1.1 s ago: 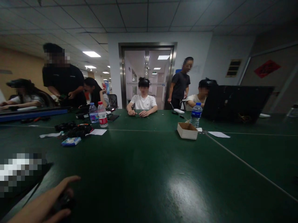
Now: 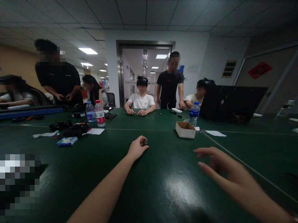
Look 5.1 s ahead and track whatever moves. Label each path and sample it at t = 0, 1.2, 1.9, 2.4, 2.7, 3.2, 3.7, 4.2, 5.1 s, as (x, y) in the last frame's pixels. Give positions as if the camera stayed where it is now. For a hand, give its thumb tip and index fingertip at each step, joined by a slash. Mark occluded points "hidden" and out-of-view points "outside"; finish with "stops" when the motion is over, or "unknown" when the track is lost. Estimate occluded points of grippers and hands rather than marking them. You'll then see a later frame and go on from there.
left hand: (148, 147)/(147, 142) (146, 141)/(144, 140) stops

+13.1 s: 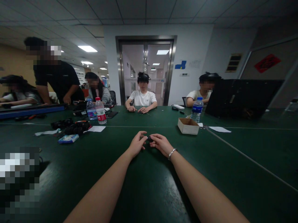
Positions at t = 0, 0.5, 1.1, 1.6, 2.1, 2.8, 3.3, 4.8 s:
right hand: (150, 137)/(151, 136) (150, 137)/(151, 136) (150, 137)/(151, 136) (150, 137)/(151, 136) (150, 138)/(151, 136) (150, 138)/(151, 136) (150, 138)/(151, 136) (147, 144)/(148, 138)

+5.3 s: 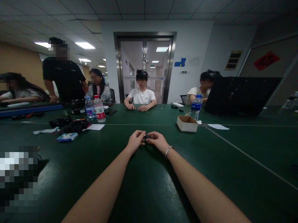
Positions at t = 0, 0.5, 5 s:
left hand: (145, 132)/(144, 133) (145, 134)/(145, 132) (107, 156)/(109, 141)

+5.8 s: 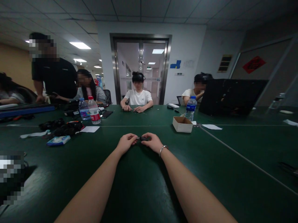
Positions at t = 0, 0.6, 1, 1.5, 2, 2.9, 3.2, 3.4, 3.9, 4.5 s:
right hand: (142, 143)/(142, 138) (143, 144)/(142, 136) (144, 143)/(143, 136) (143, 143)/(143, 136) (144, 136)/(144, 138) stops

